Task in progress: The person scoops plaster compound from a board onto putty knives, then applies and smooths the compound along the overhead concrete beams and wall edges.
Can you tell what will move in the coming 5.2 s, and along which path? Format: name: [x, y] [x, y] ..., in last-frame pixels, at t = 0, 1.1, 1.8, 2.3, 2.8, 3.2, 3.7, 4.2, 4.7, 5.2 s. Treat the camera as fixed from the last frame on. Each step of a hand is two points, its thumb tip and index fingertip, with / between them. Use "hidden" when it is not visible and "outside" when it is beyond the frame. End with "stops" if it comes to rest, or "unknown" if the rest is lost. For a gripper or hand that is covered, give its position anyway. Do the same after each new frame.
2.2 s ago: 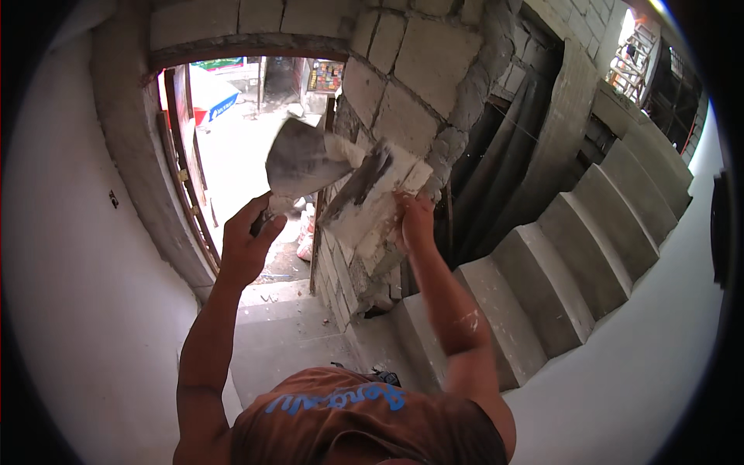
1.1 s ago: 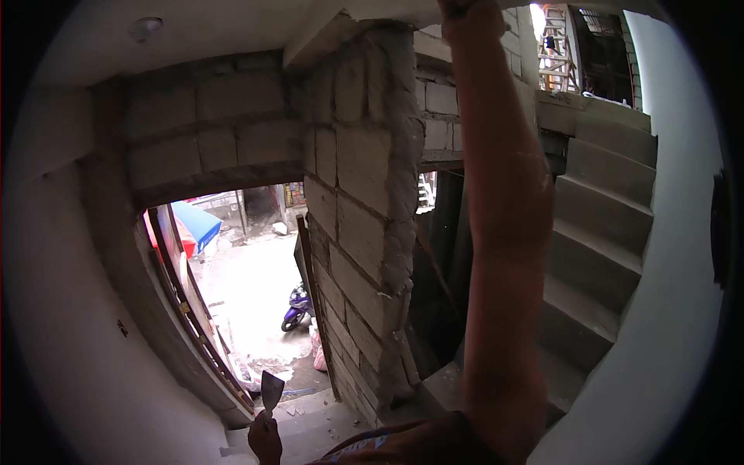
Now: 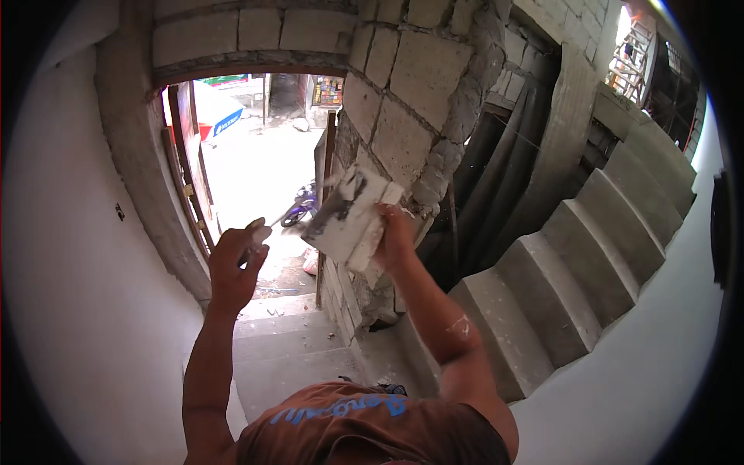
triangular putty knife with dark handle: [274, 223] [244, 308] [268, 316] [251, 332] [281, 335] [301, 333] [286, 336] [271, 246] [325, 133] [277, 149]
wide rectangular plaster scraper: [352, 217] outside outside outside outside outside outside [562, 31] [406, 135] [380, 131]
left hand: [264, 249]/[257, 231] [238, 336]/[234, 331] [255, 341]/[254, 333] [248, 359]/[244, 354] [260, 353]/[256, 349] [266, 356]/[261, 352] [273, 355]/[269, 352] [262, 282]/[264, 286] [279, 177]/[291, 172] [249, 190]/[248, 168]
right hand: [376, 207]/[365, 200] outside outside outside outside outside outside [608, 72]/[602, 50] [408, 161]/[406, 139] [420, 119]/[405, 110]

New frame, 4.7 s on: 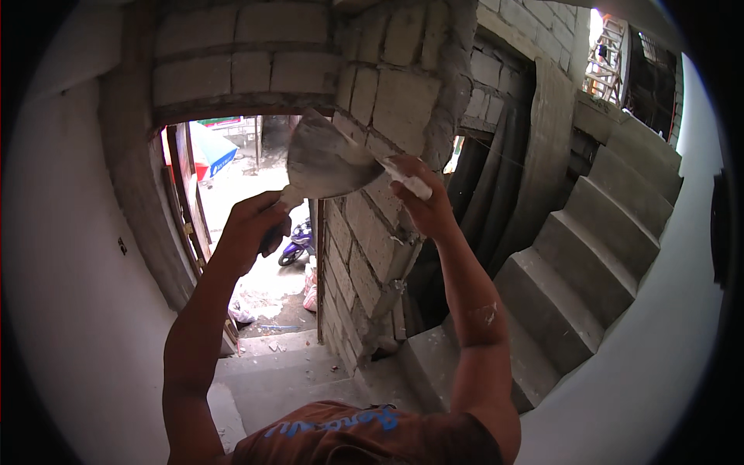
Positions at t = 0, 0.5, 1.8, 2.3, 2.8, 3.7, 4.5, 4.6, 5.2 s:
triangular putty knife with dark handle: [320, 169] [279, 184] [253, 322] [251, 326] [258, 347] [269, 346] [281, 241] [282, 244] [295, 269]
wide rectangular plaster scraper: [389, 166] [369, 165] outside [538, 31] outside [570, 17] [310, 268] [315, 269] [358, 249]
left hand: [283, 207]/[293, 203] [254, 221]/[253, 201] [250, 349]/[248, 344] [248, 352]/[246, 348] [255, 371]/[253, 366] [258, 370]/[254, 365] [270, 281]/[276, 282] [269, 287]/[276, 285] [274, 307]/[270, 286]
right hand: [393, 189]/[390, 170] [403, 151]/[390, 145] outside [545, 34]/[561, 34] outside [571, 7]/[596, 20] [331, 295]/[300, 282] [336, 293]/[306, 280] [384, 258]/[369, 247]

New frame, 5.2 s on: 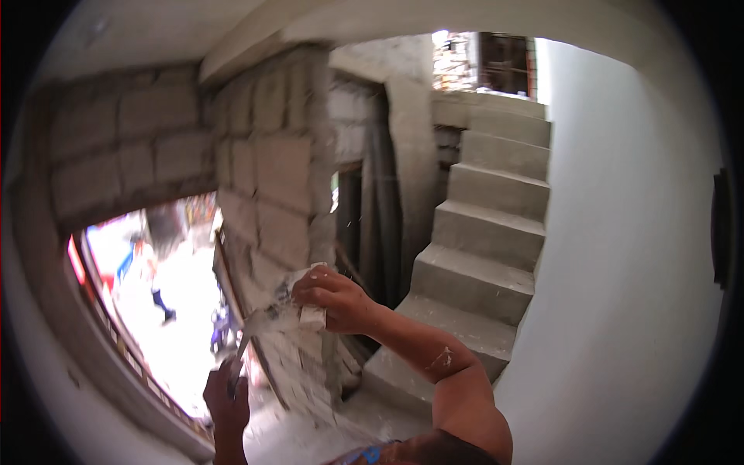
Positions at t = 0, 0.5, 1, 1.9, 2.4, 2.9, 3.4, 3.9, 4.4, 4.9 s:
triangular putty knife with dark handle: [246, 337] [271, 329] [300, 329] [306, 342] [359, 364] [399, 314] [429, 278] [443, 297] [437, 255] [403, 268]
wide rectangular plaster scraper: [296, 298] [511, 42] [521, 54] [601, 77] [406, 352] [447, 370] [475, 322] [473, 312] [467, 273] [574, 105]
left hand: [244, 378]/[232, 360] [260, 361]/[254, 354] [292, 361]/[278, 347] [294, 369]/[290, 362] [343, 384]/[344, 378] [382, 334]/[382, 327] [409, 294]/[413, 291] [413, 307]/[420, 307] [411, 272]/[414, 261] [378, 281]/[380, 270]
right hand: [319, 297]/[306, 292] [517, 58]/[536, 47] [513, 65]/[526, 57] [597, 85]/[611, 84] [415, 341]/[412, 336] [463, 369]/[458, 362] [490, 310]/[482, 307] [484, 290]/[478, 292] [476, 280]/[482, 269] [583, 121]/[592, 115]

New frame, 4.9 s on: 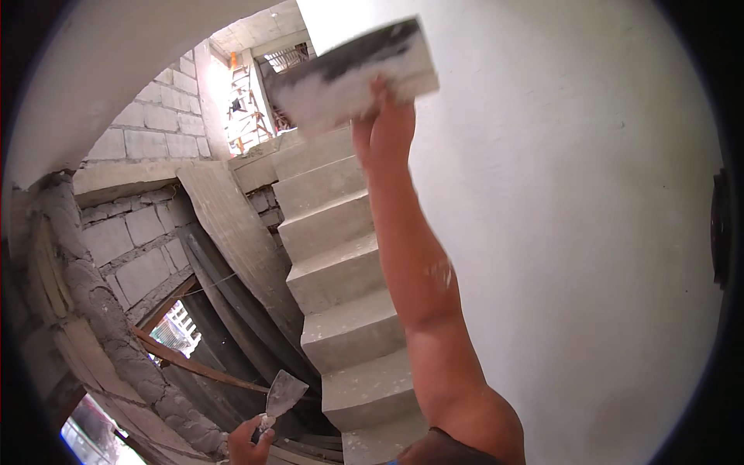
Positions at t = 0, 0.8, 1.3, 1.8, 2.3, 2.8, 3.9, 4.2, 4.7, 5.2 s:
triangular putty knife with dark handle: [281, 399] [326, 429] [353, 432] [337, 457] [341, 415] [345, 372] [289, 419] [336, 452] outside outside
wide rectangular plaster scraper: [352, 77] [345, 23] [416, 12] [267, 301] [507, 463] hidden hidden hidden hidden hidden
left hand: [269, 432]/[262, 417] [315, 460]/[306, 450] [338, 458]/[333, 448] outside outside [351, 398]/[339, 390] [290, 437]/[280, 436] outside outside outside
right hand: [375, 89]/[384, 74] [362, 22]/[362, 14] [392, 17]/[434, 14] [271, 318]/[258, 293] outside [388, 444]/[391, 444] outside [374, 447]/[373, 446] outside unknown

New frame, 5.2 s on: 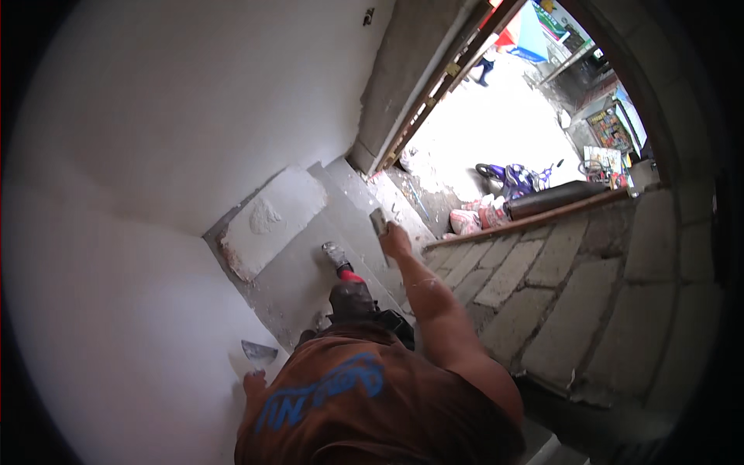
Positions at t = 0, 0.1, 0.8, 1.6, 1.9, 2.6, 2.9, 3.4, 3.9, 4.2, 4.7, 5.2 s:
triangular putty knife with dark handle: [258, 357] [258, 351] [235, 285] [231, 281] [242, 295] [302, 332] [312, 349] [430, 362] [472, 317] [454, 320] [421, 331] [448, 237]
wide rectangular plaster scraper: [382, 234] [370, 237] [368, 221] [331, 184] [359, 174] [333, 152] [329, 158] [317, 171] [301, 176] [296, 169] [317, 157] [347, 210]
rectangular board with plaster compound: [272, 222] [272, 222] [272, 222] [271, 234] [286, 242] [306, 239] [310, 236] [335, 227] [355, 207] [363, 211] [373, 226] [390, 231]
left hand: [263, 370]/[258, 377] [263, 367]/[259, 374] [254, 295]/[249, 306] [237, 280]/[237, 283] [259, 295]/[262, 298] [321, 319]/[324, 323] [327, 334]/[332, 333] [432, 343]/[432, 342] [460, 303]/[462, 299] [447, 306]/[448, 303] [426, 316]/[424, 315] [455, 215]/[460, 217]
right hand: [383, 235]/[386, 232] [370, 233]/[372, 232] [365, 214]/[369, 212] [332, 178]/[334, 179] [359, 163]/[361, 166] [333, 145]/[336, 147] [328, 150]/[331, 152] [314, 165]/[308, 170] [298, 169]/[294, 175] [292, 163]/[288, 169] [321, 154]/[312, 156] [348, 203]/[348, 215]

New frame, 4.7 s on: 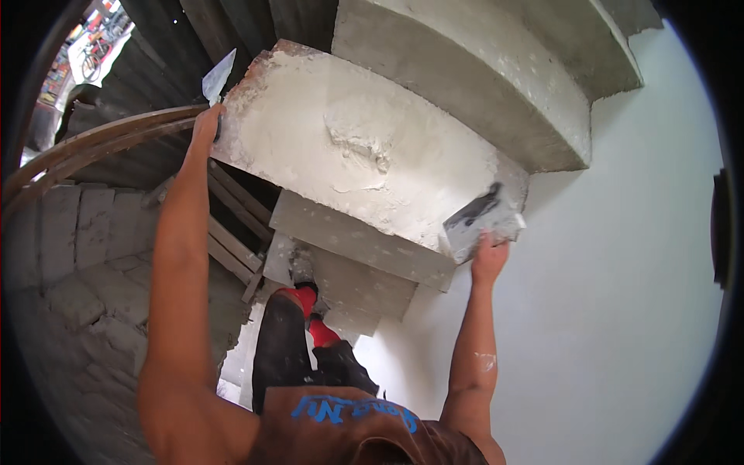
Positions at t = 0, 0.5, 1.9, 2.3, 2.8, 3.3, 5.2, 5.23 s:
triangular putty knife with dark handle: [216, 84] [225, 235] outside outside outside outside outside outside
wide rectangular plaster scraper: [484, 222] [400, 178] [163, 337] [208, 341] [166, 462] [195, 461] hidden hidden
rectangular board with plaster compound: [363, 145] [338, 137] stops
left hand: [216, 106]/[218, 115] [231, 278]/[223, 281] outside outside outside outside outside outside
right hand: [482, 228]/[490, 218] [405, 188]/[393, 172] [206, 319]/[144, 334] [197, 318]/[189, 314] [140, 445]/[147, 446] [169, 439]/[169, 440] unknown

